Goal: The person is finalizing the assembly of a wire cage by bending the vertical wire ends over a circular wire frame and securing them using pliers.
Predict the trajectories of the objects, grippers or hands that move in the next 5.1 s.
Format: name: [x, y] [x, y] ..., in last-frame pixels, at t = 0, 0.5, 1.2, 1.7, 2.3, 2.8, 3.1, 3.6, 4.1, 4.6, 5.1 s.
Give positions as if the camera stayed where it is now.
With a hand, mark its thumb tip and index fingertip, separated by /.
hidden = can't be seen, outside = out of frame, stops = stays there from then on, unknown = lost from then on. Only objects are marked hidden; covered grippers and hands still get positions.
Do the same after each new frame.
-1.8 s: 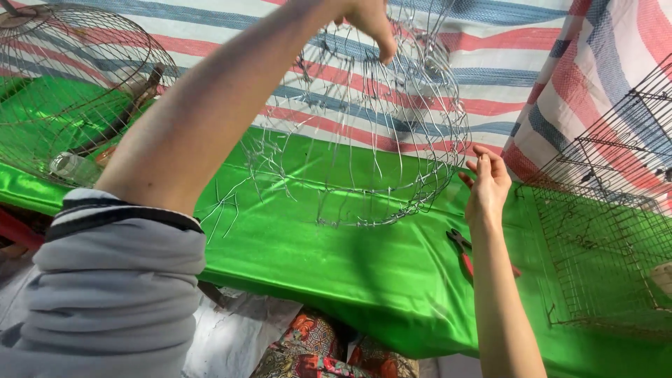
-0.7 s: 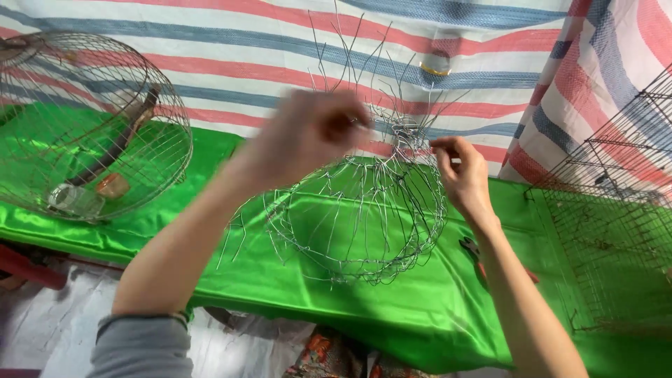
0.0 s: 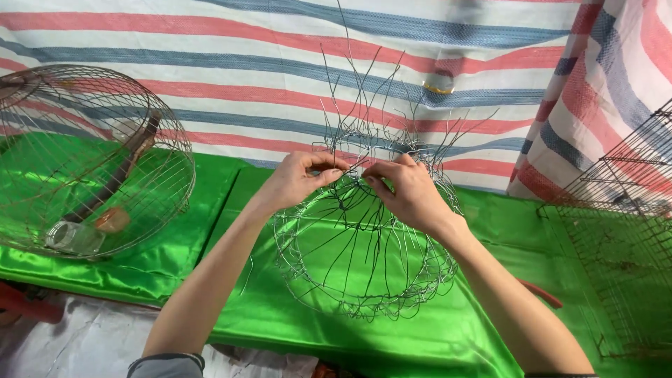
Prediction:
left hand: [338, 177]/[349, 171] [336, 175]/[344, 168] [341, 182]/[338, 183] [344, 182]/[339, 186] [347, 167]/[346, 165] [340, 170]/[355, 173] [354, 168]/[356, 171] [351, 175]/[349, 179] [347, 171]/[345, 177] [349, 174]/[348, 176] [351, 178]/[349, 178]
right hand: [370, 180]/[366, 178] [357, 165]/[358, 181] [369, 176]/[368, 169] [375, 175]/[359, 175] [375, 177]/[360, 175] [374, 178]/[360, 175] [375, 177]/[359, 175] [372, 175]/[363, 174] [377, 166]/[377, 171] [373, 191]/[366, 185] [354, 193]/[350, 195]

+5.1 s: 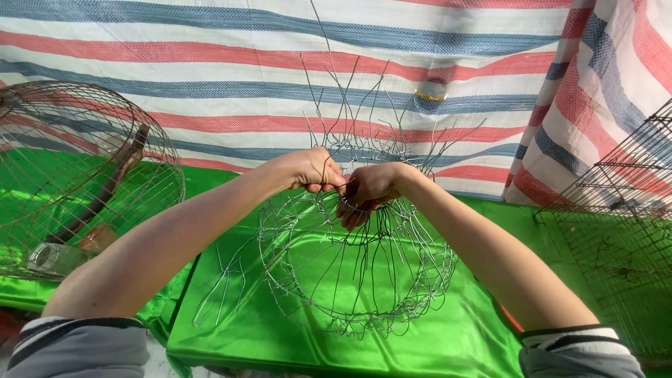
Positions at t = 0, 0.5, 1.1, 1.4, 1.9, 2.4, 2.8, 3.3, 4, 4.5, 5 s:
unfinished silver wire cage: [360, 231] [357, 236] [354, 244] [355, 240] [354, 238] [357, 235] [357, 236] [356, 237] [360, 235] stops
left hand: [342, 193]/[340, 192] [339, 184]/[342, 188] [326, 236]/[312, 191] [329, 233]/[313, 190] [332, 236]/[313, 186] [332, 235]/[314, 187] [329, 232]/[314, 187] [329, 234]/[313, 186] [330, 236]/[323, 191] stops
right hand: [346, 208]/[341, 210] [341, 199]/[347, 206] [324, 198]/[355, 213] [332, 204]/[349, 217] [337, 201]/[345, 205] [336, 196]/[354, 191] [341, 194]/[352, 202] [323, 196]/[337, 213] [334, 197]/[342, 205] stops

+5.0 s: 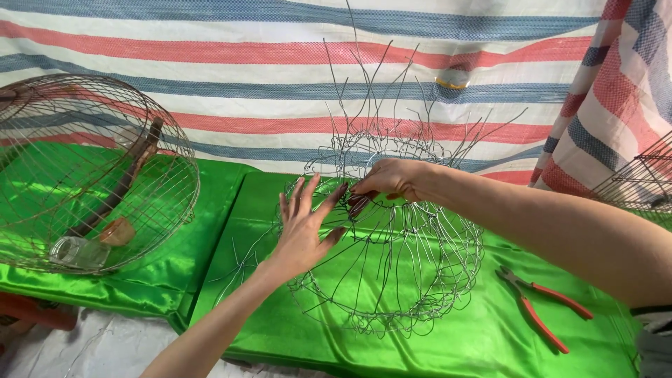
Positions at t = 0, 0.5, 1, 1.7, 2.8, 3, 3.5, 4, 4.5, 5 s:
left hand: [347, 228]/[344, 187] [342, 215]/[343, 195] [343, 190]/[340, 189] [346, 192]/[349, 191] [358, 183]/[352, 189] [354, 185]/[352, 188] [348, 191]/[351, 189] [346, 202]/[349, 192] stops
right hand: [353, 193]/[358, 199] [361, 180]/[369, 184] [373, 170]/[364, 174] [381, 190]/[366, 185] [371, 188]/[365, 191] [369, 191]/[366, 188] [371, 175]/[381, 180] [342, 188]/[376, 206] [346, 190]/[374, 206] [353, 190]/[368, 200]

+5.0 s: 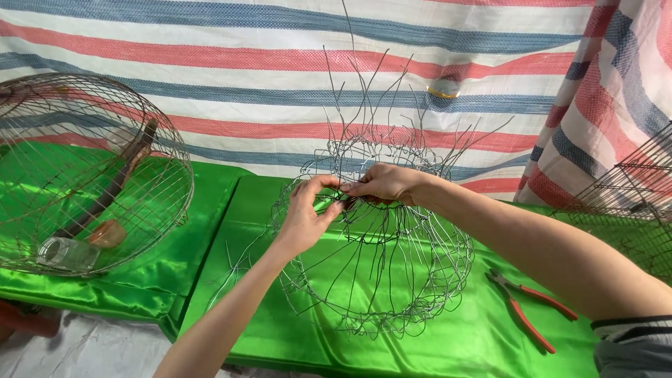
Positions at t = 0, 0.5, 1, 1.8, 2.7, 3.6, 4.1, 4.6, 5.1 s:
left hand: [340, 205]/[338, 189] [339, 210]/[335, 187] [340, 208]/[335, 183] [336, 177]/[319, 167] [362, 183]/[328, 148] [338, 184]/[342, 185] [347, 188]/[346, 186] [347, 181]/[348, 183] [354, 188]/[350, 194]
right hand: [348, 193]/[362, 203] [342, 192]/[352, 199] [342, 191]/[349, 194] [449, 190]/[441, 180] [422, 179]/[413, 175] [356, 170]/[359, 184] [356, 155]/[358, 165] [376, 173]/[370, 175] [425, 162]/[425, 139]

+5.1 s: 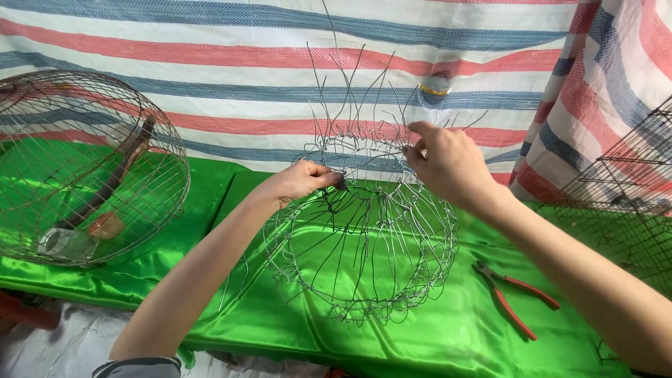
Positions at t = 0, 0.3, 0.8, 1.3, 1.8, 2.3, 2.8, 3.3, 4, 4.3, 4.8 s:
left hand: [340, 178]/[337, 185] [345, 181]/[341, 188] [341, 177]/[337, 181] [343, 182]/[339, 186] [342, 184]/[341, 187] [341, 181]/[341, 181] [342, 179]/[342, 181] [340, 182]/[341, 184] [338, 184]/[340, 186] [320, 190]/[327, 185] [327, 187]/[330, 188]
right hand: [406, 153]/[407, 131] [373, 162]/[371, 163] [366, 161]/[372, 171] [363, 174]/[368, 181] [367, 170]/[368, 177] [356, 189]/[346, 195] [350, 211]/[351, 218] [380, 203]/[362, 194] [341, 181]/[359, 195] [316, 186]/[362, 197] [317, 183]/[352, 201]

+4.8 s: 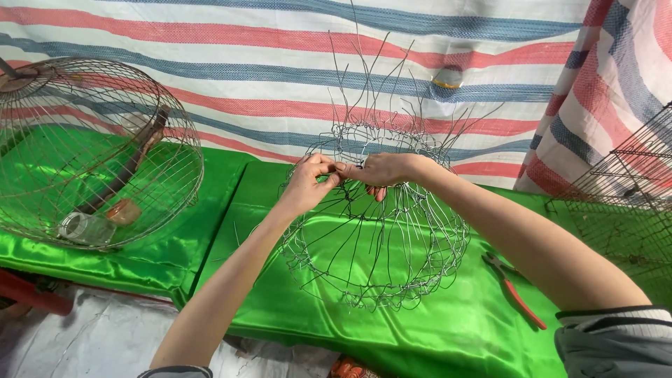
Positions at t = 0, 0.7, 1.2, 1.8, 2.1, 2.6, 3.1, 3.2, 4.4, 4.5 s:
left hand: [343, 175]/[345, 176] [344, 178]/[345, 166] [358, 224]/[336, 164] [357, 221]/[335, 161] [356, 220]/[336, 162] [376, 174]/[366, 148] [365, 135]/[330, 114] [362, 132]/[347, 124] [350, 134]/[345, 126] [351, 133]/[344, 125]
right hand: [335, 169]/[367, 189] [332, 168]/[345, 195] [336, 174]/[347, 190] [339, 176]/[348, 188] [337, 177]/[356, 185] [481, 178]/[479, 166] [426, 141]/[460, 123] [429, 141]/[447, 129] [433, 140]/[438, 133] [432, 141]/[435, 134]

